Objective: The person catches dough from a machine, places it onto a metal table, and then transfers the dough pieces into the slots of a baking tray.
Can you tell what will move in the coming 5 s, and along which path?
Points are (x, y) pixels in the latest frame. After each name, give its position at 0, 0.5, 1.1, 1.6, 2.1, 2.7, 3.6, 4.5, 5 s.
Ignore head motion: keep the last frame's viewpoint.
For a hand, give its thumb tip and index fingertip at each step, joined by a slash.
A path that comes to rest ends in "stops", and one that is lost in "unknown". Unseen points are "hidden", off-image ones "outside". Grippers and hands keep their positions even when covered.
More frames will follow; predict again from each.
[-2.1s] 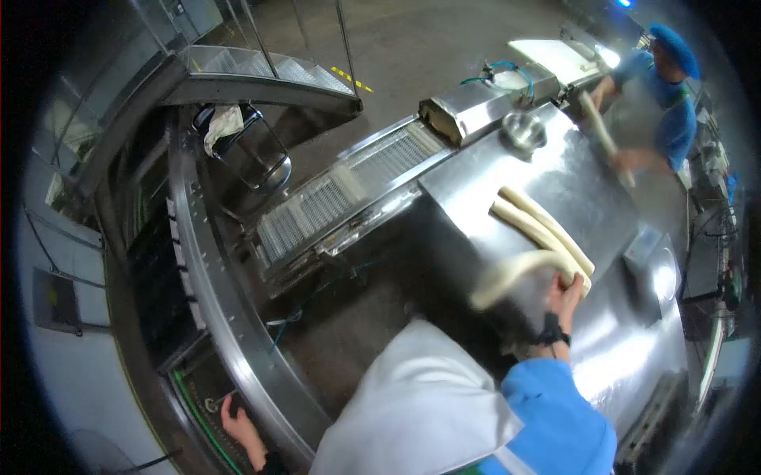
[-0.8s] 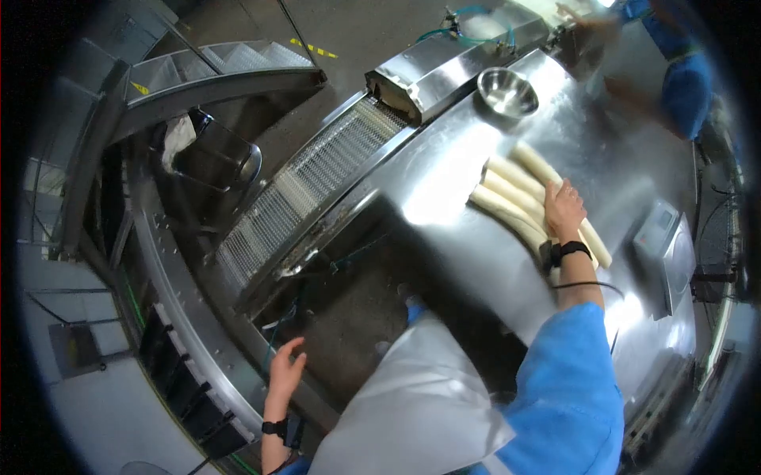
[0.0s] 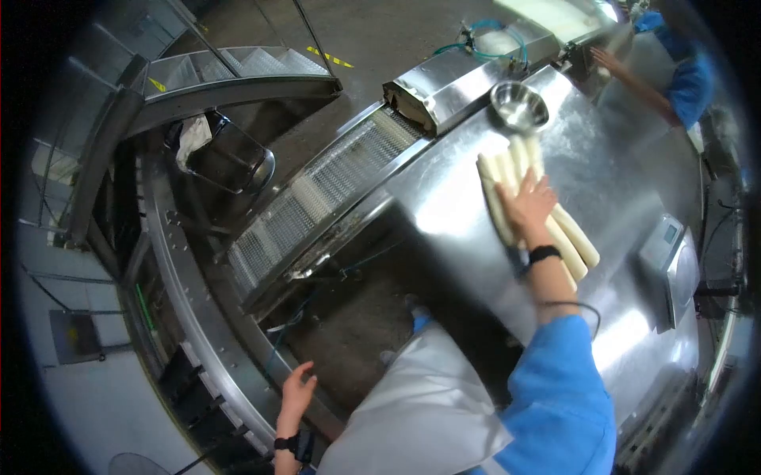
pale dough log: (498, 214) (482, 215) (483, 229) (484, 228) (484, 228) (457, 243) (174, 433) (135, 390) (135, 390)
pale dough log: (516, 210) (505, 209) (503, 220) (500, 213) (500, 213) (477, 235) (185, 398) (228, 410) (231, 419)
pale dough log: (533, 207) (523, 207) (518, 211) (512, 204) (512, 204) (491, 220) (159, 368) (196, 394) (196, 394)
pale dough log: (552, 207) (540, 203) (532, 200) (517, 156) (517, 156) (496, 189) (162, 309) (183, 361) (183, 361)
pale dough log: hidden (617, 146) (617, 146) (563, 180) (568, 188) (520, 202) (162, 296) (178, 325) (178, 325)
left hand: (315, 378)/(311, 364) (319, 379)/(314, 363) (328, 374)/(324, 358) (326, 372)/(320, 359) (364, 318)/(364, 302) (470, 268)/(465, 248) (180, 427)/(176, 414) (222, 408)/(212, 413) (205, 405)/(200, 410)
right hand: (500, 187)/(534, 170) (489, 199)/(514, 174) (491, 197)/(502, 172) (528, 118)/(526, 115) (562, 191)/(573, 191) (515, 209)/(508, 213) (150, 349)/(141, 350) (330, 297)/(330, 290) (390, 283)/(392, 279)

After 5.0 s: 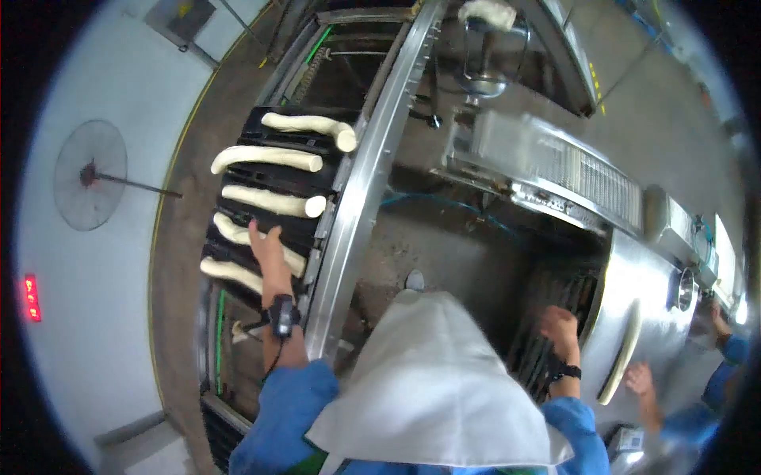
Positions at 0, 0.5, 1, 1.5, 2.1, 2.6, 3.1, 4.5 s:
pale dough log: (235, 274) (235, 274) (235, 274) (235, 274) (234, 268) (273, 265) stops
pale dough log: (274, 202) (261, 155) (259, 209) stops
pale dough log: (266, 156) (266, 156) (258, 168) (272, 177) (314, 163) stops
pale dough log: (312, 125) (312, 125) (312, 125) (312, 125) (312, 125) (298, 147) (283, 142) (244, 241)
left hand: (281, 228)/(259, 221) (290, 168)/(291, 147) (274, 158)/(261, 158) (299, 167)/(279, 164) (248, 272)/(235, 274) (254, 347)/(248, 344) (248, 390)/(243, 388) (253, 470)/(250, 468)
right hand: (552, 311)/(549, 308) (546, 258)/(546, 252) (658, 258)/(654, 252) (689, 160)/(687, 146) (341, 154)/(338, 152) (288, 180)/(288, 164) (279, 179)/(261, 164) (271, 273)/(267, 262)

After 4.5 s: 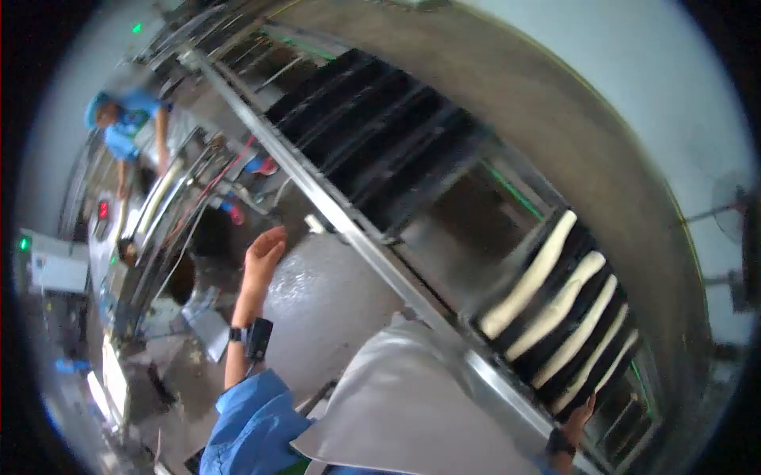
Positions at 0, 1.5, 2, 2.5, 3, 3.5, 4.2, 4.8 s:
pale dough log: (614, 367) (247, 56) stops
pale dough log: hidden (148, 227) (157, 214) (178, 199) (172, 133) (288, 54) (272, 16) (288, 44)
left hand: (284, 249)/(283, 233) (169, 281)/(170, 278) (153, 233)/(146, 224) (162, 225)/(158, 215) (163, 151)/(172, 145) (169, 162)/(173, 157) (158, 195)/(161, 198) (154, 212)/(158, 218)
right hand: (585, 400)/(590, 389) (253, 140)/(257, 124) (204, 146)/(206, 142) (212, 152)/(214, 152) (184, 123)/(183, 133) (281, 46)/(287, 50) (267, 2)/(272, 3) (270, 60)/(282, 51)

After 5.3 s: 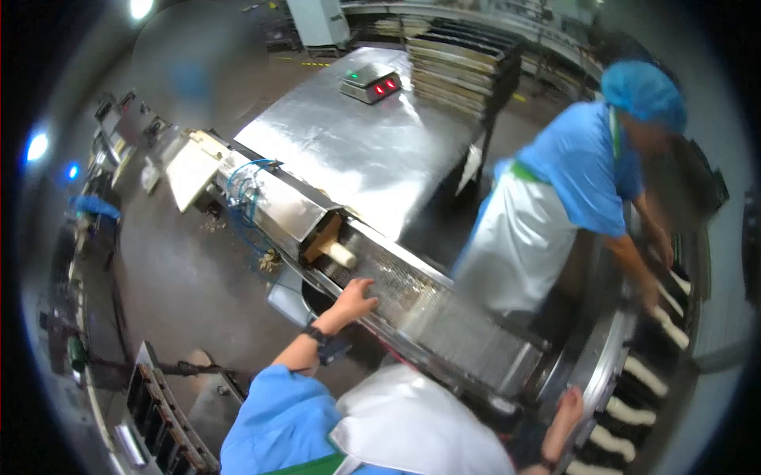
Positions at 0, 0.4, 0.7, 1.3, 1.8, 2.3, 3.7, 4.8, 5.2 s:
pale dough log: (338, 253) (346, 263) (339, 278) (590, 384) (664, 377) (662, 366) (682, 244) stops
pale dough log: hidden hidden hidden hidden hidden hidden (373, 273) (424, 334) (490, 361)
left hand: (374, 300)/(372, 281) (358, 283)/(364, 263) (358, 298)/(358, 280) (578, 396)/(598, 375) (509, 332)/(514, 314) (402, 324)/(399, 311) (396, 293)/(411, 273) (392, 323)/(403, 305) (433, 361)/(434, 352)
right hand: (567, 395)/(572, 388) (506, 433)/(513, 428) (500, 423)/(505, 418) (554, 381)/(527, 367) (636, 358)/(639, 359) (617, 339)/(626, 334) (473, 469)/(476, 470) (480, 462)/(484, 458) (491, 432)/(490, 427)

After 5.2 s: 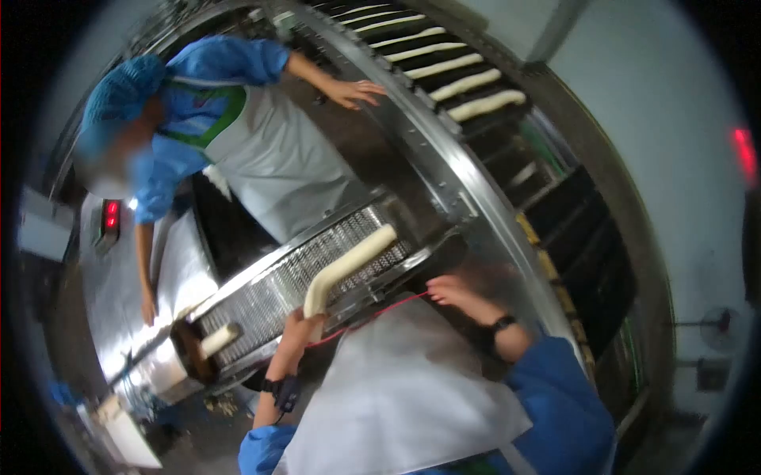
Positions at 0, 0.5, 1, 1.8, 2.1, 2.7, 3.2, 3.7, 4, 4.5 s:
pale dough log: (341, 267) (481, 260) (546, 217) (507, 141) stops
pale dough log: hidden hidden hidden hidden (208, 345) (216, 335) (244, 343) (352, 274) (543, 167) (544, 163)
left hand: (322, 316)/(319, 309) (382, 320)/(391, 292) (317, 313)/(312, 301) (247, 350)/(237, 348) (220, 351)/(212, 348) (231, 332)/(222, 316) (267, 339)/(254, 329) (356, 272)/(342, 244) (482, 255)/(488, 218) (345, 298)/(337, 280)
right hand: (431, 288)/(428, 285) (486, 235)/(483, 219) (522, 219)/(524, 216) (478, 282)/(475, 279) (488, 328)/(490, 326) (467, 316)/(467, 308) (467, 316)/(466, 311) (413, 287)/(400, 288) (514, 183)/(497, 170) (502, 167)/(504, 167)

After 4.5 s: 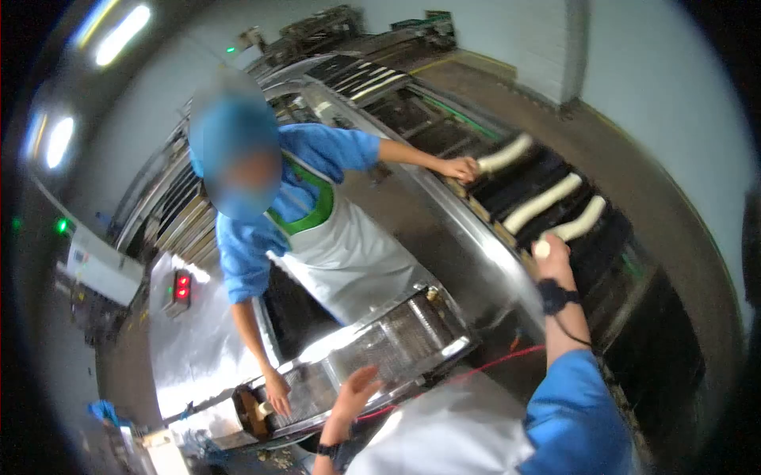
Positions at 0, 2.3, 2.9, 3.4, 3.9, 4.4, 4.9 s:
pale dough log: (573, 228) (496, 167) (496, 167) (496, 167) (496, 167) (496, 167) hidden
pale dough log: hidden hidden (264, 417) (411, 334) (522, 175) (503, 165) (480, 147)
left hand: (381, 384)/(376, 368) (268, 410)/(255, 398) (284, 414)/(274, 408) (417, 366)/(402, 345) (382, 350)/(375, 338) (374, 362)/(366, 355) (378, 387)/(370, 380)
right hand: (536, 241)/(540, 239) (515, 397)/(516, 395) (493, 379)/(493, 373) (424, 306)/(403, 307) (497, 192)/(493, 193) (478, 178)/(479, 178) (435, 177)/(436, 170)

